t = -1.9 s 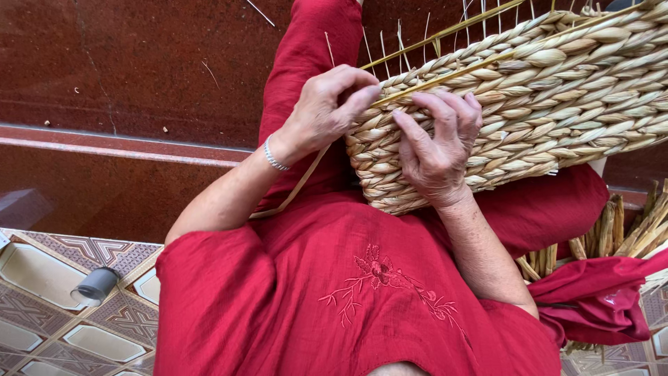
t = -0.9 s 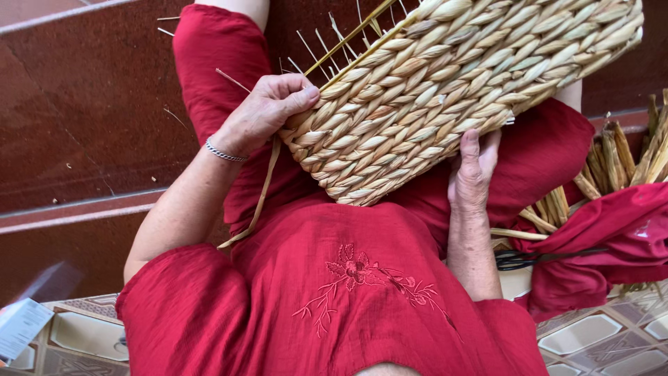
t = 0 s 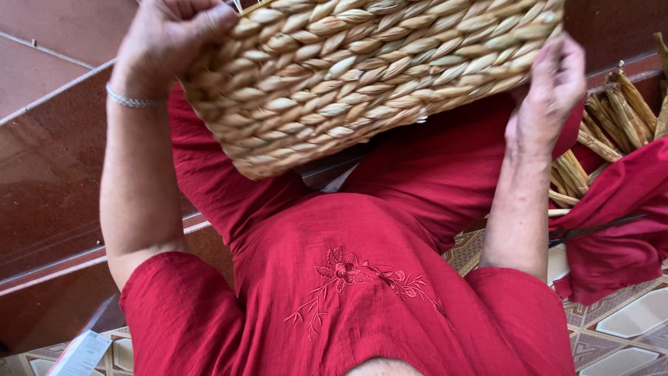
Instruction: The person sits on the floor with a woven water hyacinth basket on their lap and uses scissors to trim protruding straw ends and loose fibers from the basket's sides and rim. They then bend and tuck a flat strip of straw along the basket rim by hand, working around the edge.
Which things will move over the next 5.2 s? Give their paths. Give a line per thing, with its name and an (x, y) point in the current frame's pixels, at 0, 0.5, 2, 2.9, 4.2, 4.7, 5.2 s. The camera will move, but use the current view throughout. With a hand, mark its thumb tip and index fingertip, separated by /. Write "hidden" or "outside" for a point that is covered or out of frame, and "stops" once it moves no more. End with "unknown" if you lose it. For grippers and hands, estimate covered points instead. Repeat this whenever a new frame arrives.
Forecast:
woven water hyacinth basket: (371, 73) (354, 71) (272, 52) (336, 31) (334, 24) (342, 18) (353, 7)
black-handled metal scissors: (590, 229) (590, 229) (590, 229) (552, 229) (464, 76) (473, 47) outside
left hand: (228, 13)/(231, 19) (257, 17)/(256, 1) (272, 125)/(252, 79) (301, 42)/(289, 5) (336, 77)/(335, 72) (345, 66)/(358, 65) (351, 60)/(363, 67)
right hand: (558, 42)/(546, 36) (494, 88)/(504, 79) (466, 239)/(473, 242) (544, 209)/(570, 211) (459, 109)/(475, 73) (504, 80)/(519, 48) (495, 68)/(512, 28)

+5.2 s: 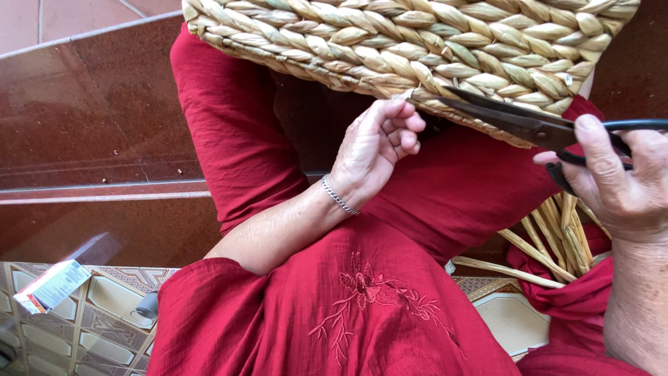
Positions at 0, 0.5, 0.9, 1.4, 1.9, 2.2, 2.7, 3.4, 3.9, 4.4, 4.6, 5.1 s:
woven water hyacinth basket: (412, 47) (416, 44) (414, 38) (413, 32) (412, 34) (412, 35) (412, 34) (406, 47) (406, 47) (405, 47) (403, 50) (402, 55)
black-handled metal scissors: (566, 134) (547, 122) (527, 111) (505, 108) (502, 111) (499, 111) (480, 109) (560, 168) (509, 190) (508, 181) (510, 187) (511, 192)
left hand: (394, 100)/(405, 111) (390, 111)/(402, 120) (392, 110)/(403, 121) (392, 106)/(405, 121) (393, 105)/(403, 120) (392, 105)/(403, 119) (412, 135)/(417, 150) (400, 108)/(395, 94) (399, 84)/(390, 79) (399, 98)/(393, 88) (374, 104)/(370, 96) (367, 119)/(393, 96)
right hand: (548, 153)/(582, 122) (546, 148)/(558, 106) (540, 128)/(531, 94) (503, 133)/(502, 79) (498, 137)/(497, 78) (495, 134)/(493, 77) (476, 133)/(477, 73) (519, 200)/(582, 149) (488, 220)/(517, 165) (494, 216)/(516, 158) (495, 227)/(519, 166) (503, 229)/(520, 168)

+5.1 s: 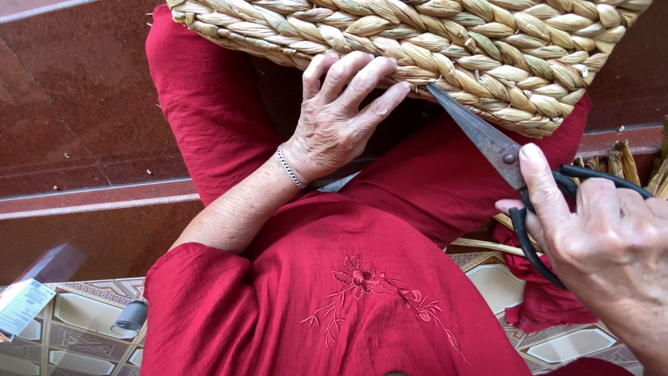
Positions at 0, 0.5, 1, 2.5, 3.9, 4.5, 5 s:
woven water hyacinth basket: (407, 40) (411, 34) (406, 29) (384, 23) hidden outside outside
black-handled metal scissors: (522, 175) (528, 168) (535, 176) (512, 134) (510, 49) (545, 6) outside
left hand: (374, 107)/(405, 85) (381, 108)/(410, 87) (384, 101)/(411, 80) (437, 56)/(449, 28) unknown
right hand: (512, 210)/(530, 152) (507, 205)/(537, 136) (509, 214)/(541, 138) (492, 160)/(535, 113) (491, 98)/(554, 33) (503, 64)/outside (410, 35)/outside

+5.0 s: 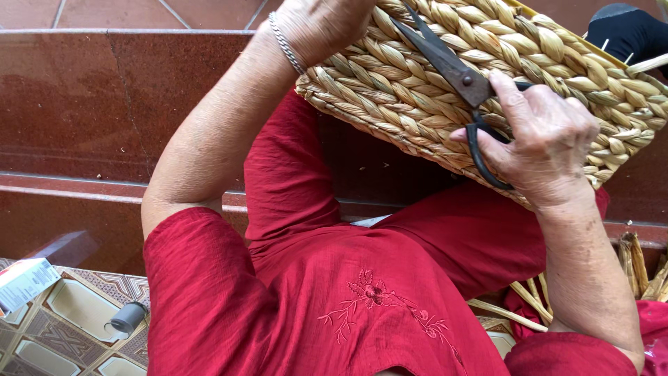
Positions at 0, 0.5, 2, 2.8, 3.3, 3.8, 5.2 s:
woven water hyacinth basket: (475, 82) (474, 75) (478, 73) (460, 71) (445, 70) (469, 69) (460, 145)
black-handled metal scissors: (475, 92) (480, 96) (442, 80) (449, 74) (463, 146) (473, 163) (629, 188)
right hand: (456, 130)/(498, 75) (460, 133)/(502, 76) (430, 117)/(463, 65) (435, 109)/(464, 45) (466, 180)/(466, 130) (475, 192)/(477, 141) (640, 197)/(663, 168)

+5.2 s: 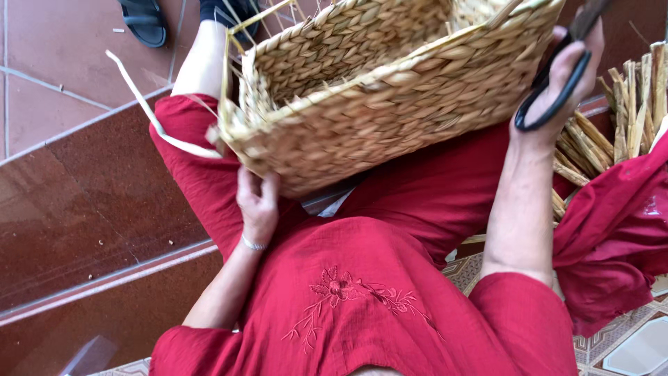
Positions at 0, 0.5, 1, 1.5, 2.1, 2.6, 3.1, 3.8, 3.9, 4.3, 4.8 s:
woven water hyacinth basket: (391, 84) (380, 88) (371, 79) (373, 84) (370, 83) (379, 83) (374, 82) (377, 86) (375, 86) (371, 79) (381, 75)
black-handled metal scissors: (569, 47) (539, 39) (569, 37) (591, 65) (604, 24) (535, 52) (568, 40) outside outside outside (583, 95)
left hand: (270, 173)/(263, 157) (323, 214)/(304, 212) outside (474, 2)/(480, 19) outside outside (432, 2)/(437, 10) outside outside outside outside
right hand: (581, 48)/(589, 12) (538, 33)/(549, 5) (539, 54)/(549, 19) (566, 88)/(553, 43) (560, 32)/(587, 22) (505, 67)/(530, 52) (536, 55)/(576, 47) (655, 49)/outside (638, 51)/outside (623, 88)/(652, 50) (597, 117)/(523, 106)

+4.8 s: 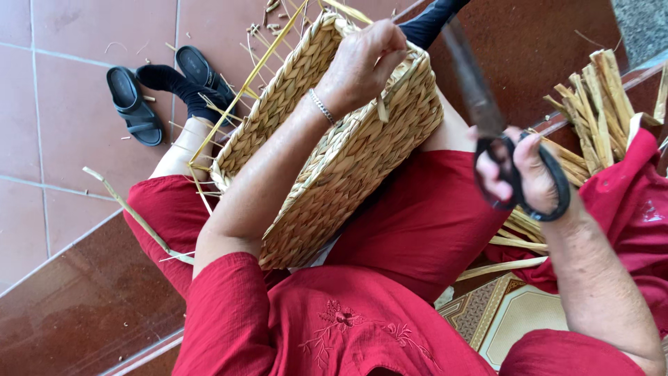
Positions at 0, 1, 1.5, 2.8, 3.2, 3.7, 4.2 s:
black-handled metal scissors: (493, 131) (449, 133) (598, 163) (561, 256) stops
left hand: (404, 51)/(396, 48) (407, 48)/(398, 49) (300, 47)/(319, 6) (353, 79)/(358, 76) (374, 105)/(370, 95) (385, 110)/(380, 105) (382, 103)/(385, 101)
right hand: (531, 140)/(470, 136) (495, 124)/(426, 143) (581, 169)/(578, 156) (402, 115)/(441, 91) (388, 120)/(444, 83) (388, 120)/(432, 93) (389, 125)/(399, 122)

